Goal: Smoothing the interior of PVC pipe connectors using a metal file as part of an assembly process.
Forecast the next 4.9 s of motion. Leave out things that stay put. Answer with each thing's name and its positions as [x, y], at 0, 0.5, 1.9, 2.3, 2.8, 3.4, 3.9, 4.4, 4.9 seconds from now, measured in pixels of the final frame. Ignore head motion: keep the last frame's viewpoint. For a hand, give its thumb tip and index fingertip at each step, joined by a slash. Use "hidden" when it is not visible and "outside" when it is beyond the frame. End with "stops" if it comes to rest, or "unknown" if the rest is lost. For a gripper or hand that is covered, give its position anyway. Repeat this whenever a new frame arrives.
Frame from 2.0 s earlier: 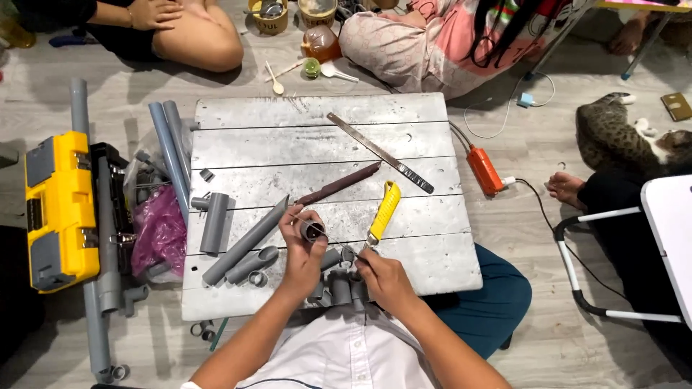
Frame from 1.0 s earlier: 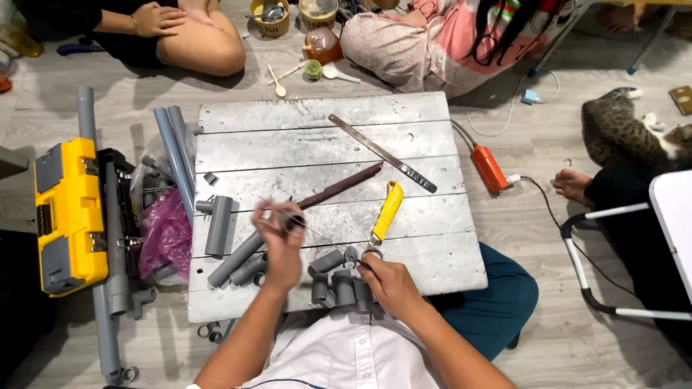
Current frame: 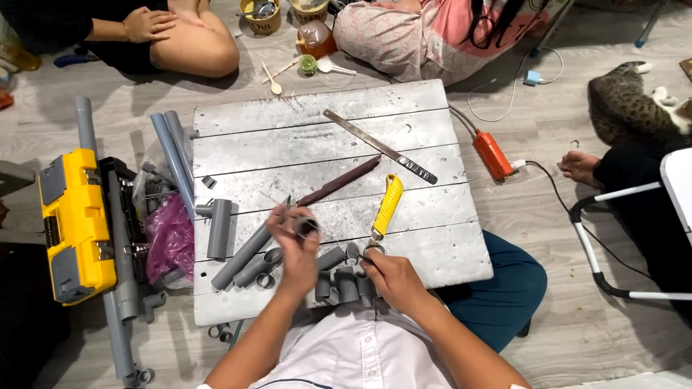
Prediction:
short gray PVC pipe connector: [304, 227] [292, 223] [306, 234] [298, 230] [322, 234] [326, 232] [305, 221] [320, 229] [309, 224]
long thin dark metal file: [322, 233] [316, 231] [323, 243] [313, 236] [310, 226] [317, 218] [321, 227] [323, 233] [312, 225]
left hand: [316, 229]/[285, 208] [304, 226]/[270, 199] [316, 240]/[282, 208] [310, 231]/[273, 202] [335, 240]/[304, 208] [341, 240]/[308, 207] [317, 225]/[287, 191] [331, 240]/[298, 197] [328, 233]/[288, 198]
right hand: [363, 263]/[365, 266] [360, 261]/[362, 267] [358, 271]/[358, 265] [357, 272]/[355, 265] [353, 263]/[356, 262] [357, 259]/[359, 263] [360, 266]/[362, 267] [364, 267]/[361, 259] [347, 255]/[348, 253]

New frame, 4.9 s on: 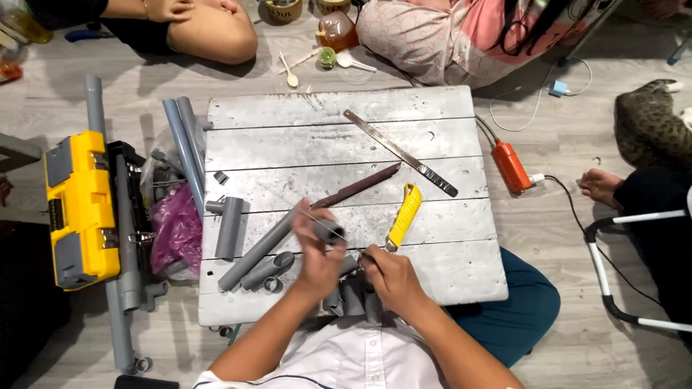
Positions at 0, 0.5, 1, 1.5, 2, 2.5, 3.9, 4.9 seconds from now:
short gray PVC pipe connector: [328, 231] [325, 218] [335, 226] [315, 214] [320, 217] [302, 205] [329, 218] [304, 204]
long thin dark metal file: [330, 231] [334, 215] [342, 225] [337, 223] [346, 230] [345, 230] [345, 217] [413, 208]
left hand: [347, 242]/[307, 202] [337, 224]/[299, 189] [349, 235]/[315, 198] [327, 219]/[290, 185] [332, 222]/[300, 190] [313, 208]/[273, 178] [342, 224]/[304, 192] [318, 213]/[295, 188]
right hand: [365, 266]/[364, 262] [372, 263]/[373, 261] [377, 264]/[375, 260] [379, 271]/[376, 260] [378, 271]/[377, 265] [383, 275]/[381, 271] [389, 266]/[390, 267] [432, 257]/[427, 264]

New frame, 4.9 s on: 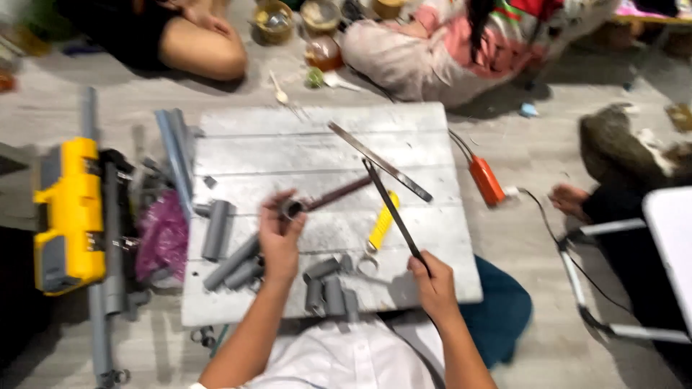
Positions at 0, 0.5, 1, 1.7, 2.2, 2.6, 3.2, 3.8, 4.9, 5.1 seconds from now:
short gray PVC pipe connector: [293, 209] [311, 208] [317, 211] [321, 221] [322, 220] [331, 232] [325, 223] [315, 221] [329, 228] [327, 222]
long thin dark metal file: [396, 216] [413, 227] [332, 218] [328, 228] [331, 233] [331, 231] [330, 230] [322, 225] [329, 209] [337, 211]
left hand: [306, 217]/[285, 193] [315, 214]/[309, 197] [325, 221]/[311, 187] [332, 236]/[321, 204] [333, 233]/[323, 202] [342, 246]/[331, 215] [335, 236]/[326, 212] [326, 229]/[314, 205] [340, 245]/[326, 214] [340, 240]/[325, 209]
right hand: [413, 263]/[409, 270] [417, 247]/[403, 252] [373, 251]/[364, 241] [366, 269]/[356, 250] [364, 277]/[356, 257] [361, 279]/[354, 260] [362, 273]/[355, 254] [349, 267]/[343, 249] [352, 265]/[349, 247] [353, 268]/[352, 252]

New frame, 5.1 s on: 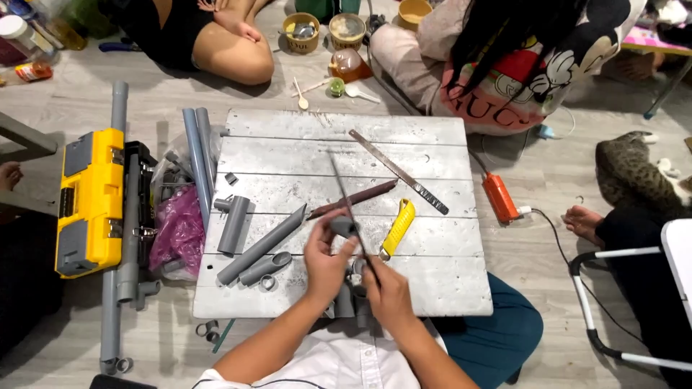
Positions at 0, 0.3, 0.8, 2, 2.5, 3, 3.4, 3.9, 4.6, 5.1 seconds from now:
short gray PVC pipe connector: [344, 226] [345, 242] [336, 233] [326, 225] [342, 234] [333, 231] [339, 227] [332, 223] [344, 232] [327, 219]
long thin dark metal file: [354, 216] [341, 217] [332, 221] [340, 235] [337, 222] [336, 227] [340, 227] [335, 225] [337, 222] [343, 230]
left hand: [356, 244]/[343, 213] [358, 256]/[338, 235] [345, 245]/[336, 222] [335, 233]/[324, 213] [350, 245]/[339, 225] [343, 240]/[336, 219] [349, 237]/[340, 214] [341, 238]/[329, 208] [354, 247]/[341, 219] [338, 231]/[323, 206]

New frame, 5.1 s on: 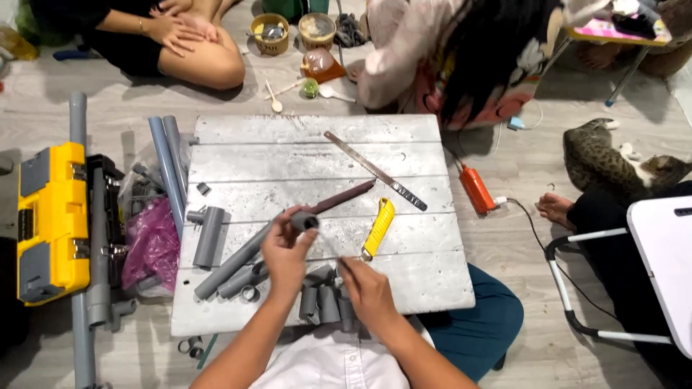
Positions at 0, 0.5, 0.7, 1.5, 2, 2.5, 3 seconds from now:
short gray PVC pipe connector: [305, 221] [318, 226] [329, 232] [322, 229] [310, 221] [319, 229] [331, 240]
long thin dark metal file: [322, 232] [334, 226] [322, 212] [320, 221] [318, 223] [322, 222] [325, 219]
left hand: [317, 233]/[300, 208] [334, 243]/[314, 210] [343, 247]/[327, 218] [335, 241]/[321, 216] [324, 232]/[307, 208] [335, 240]/[319, 214] [342, 255]/[328, 227]

